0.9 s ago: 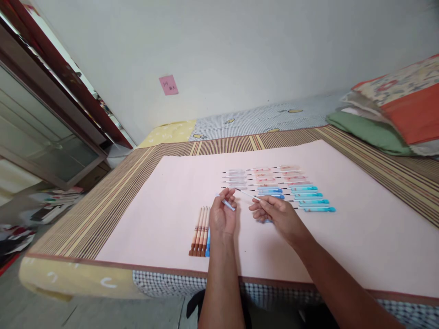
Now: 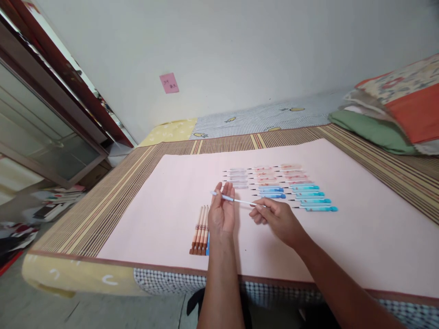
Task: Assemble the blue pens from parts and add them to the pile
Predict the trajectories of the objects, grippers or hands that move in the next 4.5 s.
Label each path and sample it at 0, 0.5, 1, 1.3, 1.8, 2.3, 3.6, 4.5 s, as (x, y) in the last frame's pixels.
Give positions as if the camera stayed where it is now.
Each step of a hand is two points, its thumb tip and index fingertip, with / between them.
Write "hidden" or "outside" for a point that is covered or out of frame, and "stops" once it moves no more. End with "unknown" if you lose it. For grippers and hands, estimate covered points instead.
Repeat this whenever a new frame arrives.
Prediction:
blue pen barrel: (269, 220) (269, 220) (269, 220) (269, 220) (270, 214) (273, 198) (263, 205) (257, 210)
pale blue pen tip section: (224, 196) (240, 194) (241, 195) (241, 194) (234, 195) (233, 195) (238, 197) (246, 199)
thin white pen refill: (247, 203) (253, 202) (254, 199) (254, 196) (247, 194) (247, 194) hidden hidden
left hand: (219, 189)/(219, 182) (242, 190)/(240, 193) (241, 191)/(240, 195) (237, 194)/(237, 194) (232, 193)/(232, 194) (231, 192)/(231, 194) (243, 188)/(238, 200) (248, 190)/(244, 197)
right hand: (255, 204)/(252, 209) (255, 203)/(250, 209) (260, 199)/(253, 197) (268, 195)/(258, 193) (270, 214)/(271, 216) (269, 200)/(271, 197) (261, 205)/(256, 204) (254, 207)/(261, 219)

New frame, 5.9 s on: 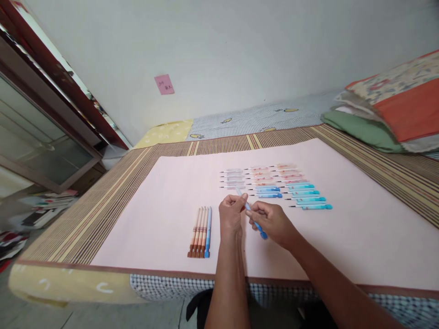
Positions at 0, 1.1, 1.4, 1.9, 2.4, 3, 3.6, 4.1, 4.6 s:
blue pen barrel: (258, 226) (258, 226) (258, 227) (242, 217) (238, 217) (240, 217) (239, 218) (236, 216) (232, 222)
pale blue pen tip section: (246, 204) (248, 204) (253, 200) (235, 200) (234, 198) (236, 199) (231, 195) (230, 198) (228, 198)
left hand: (247, 192)/(240, 202) (247, 193)/(252, 199) (256, 195)/(255, 202) (234, 191)/(234, 198) (236, 190)/(236, 198) (236, 190)/(237, 198) (232, 190)/(233, 199) (230, 190)/(230, 197) (230, 192)/(228, 201)
right hand: (243, 212)/(251, 218) (252, 203)/(244, 216) (248, 208)/(249, 216) (243, 234)/(241, 213) (240, 231)/(236, 211) (241, 231)/(235, 212) (243, 236)/(236, 209) (243, 229)/(243, 227) (239, 234)/(237, 236)

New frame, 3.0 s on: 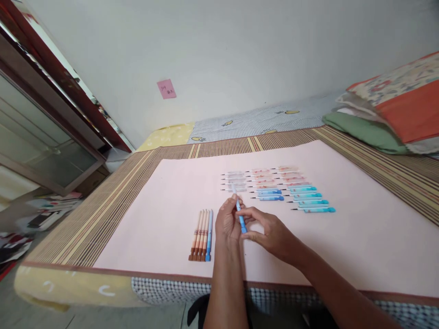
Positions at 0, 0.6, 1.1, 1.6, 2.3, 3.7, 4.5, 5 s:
blue pen barrel: (241, 220) (240, 221) (237, 219) (232, 225) (225, 232) (215, 247) stops
pale blue pen tip section: (237, 202) (233, 198) (232, 201) (230, 200) (224, 204) (216, 221) stops
left hand: (237, 193)/(238, 201) (233, 193)/(234, 201) (231, 193)/(231, 200) (231, 195)/(229, 204) (213, 197)/(214, 203) (176, 209)/(178, 208) stops
right hand: (243, 235)/(236, 215) (244, 239)/(237, 212) (244, 232)/(244, 230) (241, 237)/(238, 239) (233, 247)/(227, 251) (218, 262)/(215, 262) (217, 263)/(212, 262) (226, 242)/(224, 247)

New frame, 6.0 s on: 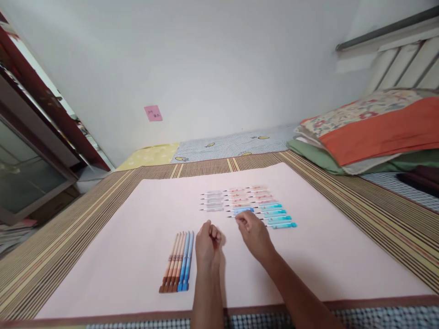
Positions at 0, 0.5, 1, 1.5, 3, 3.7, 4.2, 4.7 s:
thin white pen refill: hidden hidden hidden hidden (243, 221) (238, 211) (237, 212) (234, 213)
left hand: (210, 214)/(209, 233) (215, 212)/(215, 231) (214, 213)/(213, 231) (214, 213)/(213, 230) (219, 219)/(217, 213) (214, 219)/(214, 216) (214, 216)/(215, 216) (218, 212)/(218, 218)
right hand: (240, 220)/(236, 222) (251, 216)/(246, 219) (251, 216)/(245, 215) (252, 222)/(247, 221) (247, 217)/(248, 216) (247, 205)/(248, 207) (246, 205)/(247, 208) (239, 210)/(237, 213)

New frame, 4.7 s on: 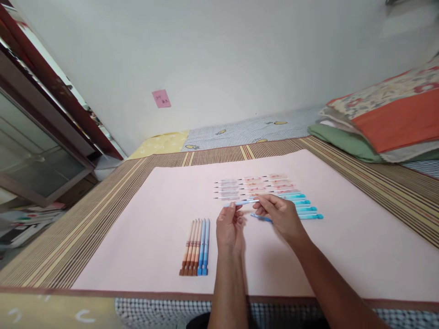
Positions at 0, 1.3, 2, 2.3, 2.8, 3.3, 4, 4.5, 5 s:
blue pen barrel: (261, 218) hidden (260, 217) (260, 213) (263, 207) (264, 207) (255, 212) (254, 212) (252, 216)
pale blue pen tip section: (237, 203) (237, 206) (227, 204) (230, 205) (228, 207) (228, 206) (232, 209) (235, 210) (239, 210)
thin white pen refill: (252, 201) (251, 206) (236, 199) (243, 201) (241, 204) (243, 206) hidden hidden hidden
left hand: (235, 200)/(234, 205) (238, 201)/(234, 208) (222, 205)/(225, 206) (226, 202)/(228, 206) (224, 201)/(226, 206) (224, 199)/(225, 209) (229, 199)/(229, 212) (233, 200)/(232, 212) (239, 205)/(237, 207)
right hand: (258, 198)/(255, 201) (252, 201)/(253, 212) (263, 211)/(262, 211) (255, 212)/(257, 215) (256, 206)/(255, 206) (256, 206)/(255, 206) (251, 211)/(247, 211) (253, 210)/(249, 213) (253, 212)/(252, 221)

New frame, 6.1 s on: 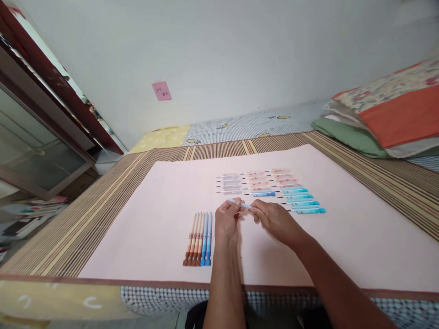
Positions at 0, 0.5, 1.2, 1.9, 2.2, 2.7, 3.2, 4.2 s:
blue pen barrel: (253, 210) (252, 210) (252, 214) (258, 218) (256, 223) (246, 218) (246, 219) (243, 220)
left hand: (243, 198)/(239, 202) (244, 199)/(242, 199) (242, 196)/(237, 210) (245, 198)/(244, 199) (238, 197)/(235, 203) (230, 196)/(228, 199) (229, 197)/(230, 197) (227, 195)/(228, 195)
right hand: (250, 208)/(255, 219) (250, 207)/(253, 220) (246, 213)/(254, 222) (248, 208)/(253, 221) (253, 200)/(246, 213) (251, 227)/(243, 210) (249, 234)/(240, 209) (245, 233)/(238, 212)

